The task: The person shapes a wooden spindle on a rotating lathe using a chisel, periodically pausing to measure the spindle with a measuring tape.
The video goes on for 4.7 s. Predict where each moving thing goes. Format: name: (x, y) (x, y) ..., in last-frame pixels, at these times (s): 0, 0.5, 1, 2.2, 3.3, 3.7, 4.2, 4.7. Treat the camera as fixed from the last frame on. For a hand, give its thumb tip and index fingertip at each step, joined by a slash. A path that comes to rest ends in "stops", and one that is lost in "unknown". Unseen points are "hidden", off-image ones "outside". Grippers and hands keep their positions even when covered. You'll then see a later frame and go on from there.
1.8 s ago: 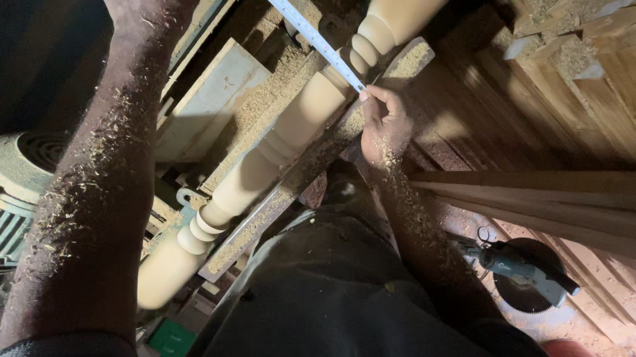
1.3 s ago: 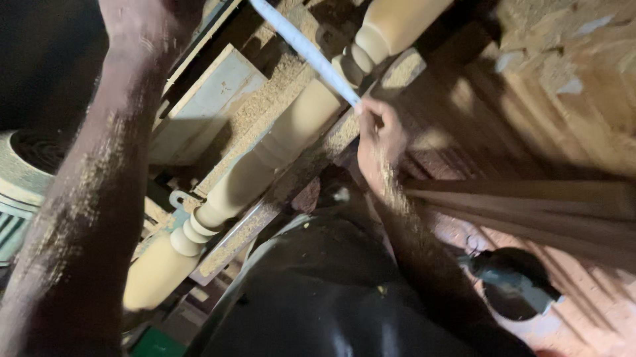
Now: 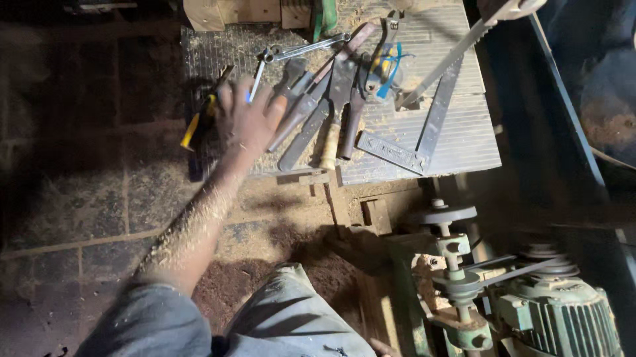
blue tape measure: (247, 96) (231, 106) (231, 106) hidden hidden hidden hidden hidden
dark metal round-nose chisel: (304, 135) (304, 135) (305, 135) outside outside outside outside outside
left hand: (272, 105)/(257, 84) (295, 145)/(290, 129) (293, 169)/(290, 160) outside outside outside outside outside
right hand: (364, 339)/(355, 320) (391, 336)/(388, 318) (393, 352)/(393, 332) outside outside outside outside outside

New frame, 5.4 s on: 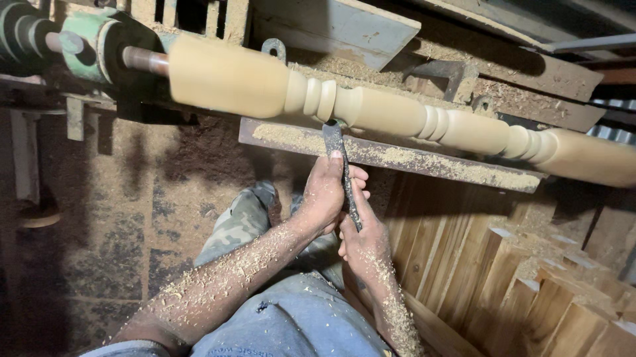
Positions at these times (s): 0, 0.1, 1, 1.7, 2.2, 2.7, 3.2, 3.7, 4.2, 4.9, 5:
dark metal round-nose chisel: (348, 188) (347, 187) (353, 186) (353, 184) (355, 184) (353, 185) (353, 185) (350, 189) (342, 197) (460, 249) (482, 245)
left hand: (335, 153)/(348, 163) (335, 153)/(348, 165) (339, 152)/(351, 162) (340, 153)/(351, 161) (341, 152)/(351, 164) (341, 152)/(351, 163) (340, 152)/(350, 166) (338, 155)/(353, 170) (338, 158)/(355, 186) (463, 215)/(469, 222) (484, 212)/(490, 220)
right hand: (341, 217)/(354, 178) (343, 217)/(353, 178) (350, 210)/(361, 175) (356, 211)/(359, 176) (354, 211)/(361, 177) (355, 210)/(359, 176) (353, 212)/(357, 176) (343, 215)/(356, 178) (334, 224)/(357, 188) (450, 275)/(470, 244) (470, 272)/(491, 242)

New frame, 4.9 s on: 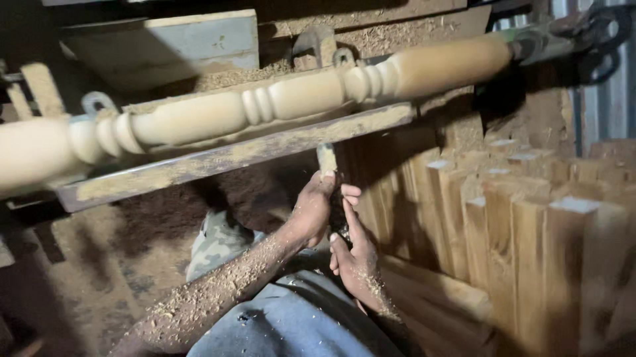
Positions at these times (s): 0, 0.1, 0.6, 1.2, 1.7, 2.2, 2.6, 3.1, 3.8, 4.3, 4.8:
dark metal round-nose chisel: (335, 206) (360, 193) (373, 164) (376, 157) (379, 152) (382, 144) (387, 143) (374, 150) (372, 156) stops
left hand: (325, 172)/(339, 176) (349, 160)/(363, 164) (367, 134)/(380, 151) (370, 127)/(384, 150) (370, 124)/(383, 140) (367, 123)/(380, 134) (367, 123)/(379, 129) (360, 127)/(372, 139) (367, 126)/(377, 147) (366, 126)/(370, 148) (369, 131)/(372, 149)
right hand: (331, 237)/(342, 198) (355, 225)/(367, 187) (370, 200)/(375, 170) (372, 195)/(371, 173) (380, 187)/(378, 164) (402, 178)/(390, 139) (407, 171)/(391, 136) (388, 186)/(383, 149) (372, 192)/(377, 159) (357, 192)/(366, 159) (356, 192)/(364, 167)

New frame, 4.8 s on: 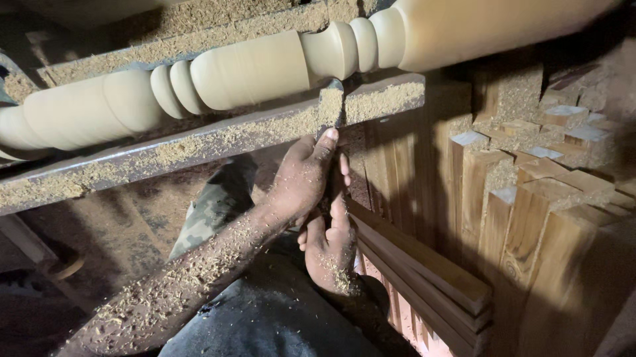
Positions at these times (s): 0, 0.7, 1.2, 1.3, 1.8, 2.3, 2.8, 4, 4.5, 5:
dark metal round-nose chisel: (333, 164) (336, 151) (340, 148) (340, 146) (339, 145) (341, 151) (317, 216) outside outside outside
left hand: (331, 132)/(338, 155) (339, 127)/(342, 155) (340, 127)/(343, 152) (339, 126)/(343, 151) (336, 123)/(342, 147) (336, 124)/(347, 138) (272, 150)/(300, 149) outside outside (75, 166)/(119, 171)
right hand: (312, 212)/(330, 175) (326, 207)/(324, 185) (329, 209)/(339, 173) (330, 206)/(336, 172) (342, 206)/(353, 158) (366, 213)/(362, 149) (360, 223)/(346, 175) outside outside (106, 256)/(110, 213)

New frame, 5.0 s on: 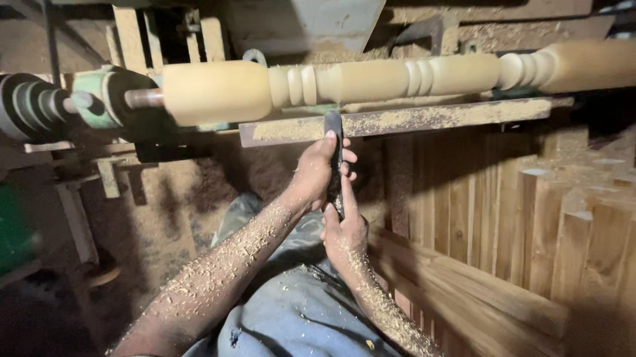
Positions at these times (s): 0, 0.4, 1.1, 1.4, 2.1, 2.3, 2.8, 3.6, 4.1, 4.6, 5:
dark metal round-nose chisel: (336, 169) (339, 144) (330, 142) (301, 167) outside outside outside hidden hidden hidden hidden
wide flat chisel with pale wooden handle: outside outside outside outside outside outside outside (333, 236) (362, 197) (353, 188) (355, 186)
left hand: (329, 134)/(346, 145) (329, 123)/(347, 141) (319, 123)/(340, 138) (278, 139)/(303, 150) outside outside outside (267, 211)/(284, 208) (348, 169)/(361, 167) (348, 151)/(363, 156) (346, 149)/(360, 155)
right hand: (327, 209)/(342, 172) (335, 196)/(349, 158) (341, 189)/(348, 153) (327, 206)/(329, 168) (29, 308)/outside outside outside (341, 263)/(335, 230) (363, 216)/(354, 210) (353, 196)/(345, 192) (355, 192)/(347, 182)

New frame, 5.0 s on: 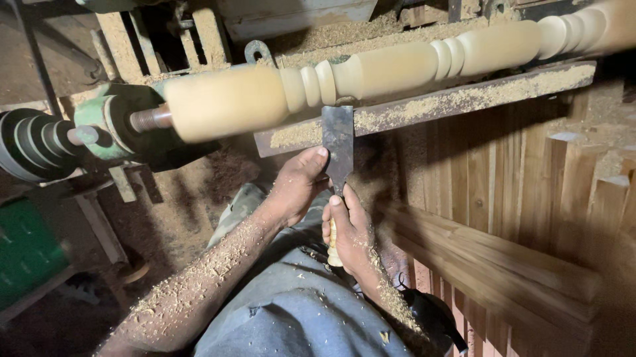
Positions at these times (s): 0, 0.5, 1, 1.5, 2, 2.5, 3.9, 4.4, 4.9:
wide flat chisel with pale wooden handle: (338, 185) (332, 180) (336, 178) (370, 189) (441, 185) (467, 171) (434, 156) (427, 156) (420, 157)
left hand: (322, 151)/(339, 155) (321, 151)/(339, 154) (321, 151)/(337, 159) (338, 156)/(353, 164) (381, 146)/(387, 157) (393, 146)/(396, 157) (391, 140)/(398, 151) (388, 139)/(398, 157) (383, 143)/(392, 162)
right hand: (333, 198)/(327, 185) (332, 198)/(326, 188) (324, 199)/(319, 186) (338, 201)/(336, 186) (372, 198)/(372, 175) (379, 198)/(390, 168) (385, 195)/(385, 172) (387, 193)/(385, 168) (380, 191)/(376, 167)

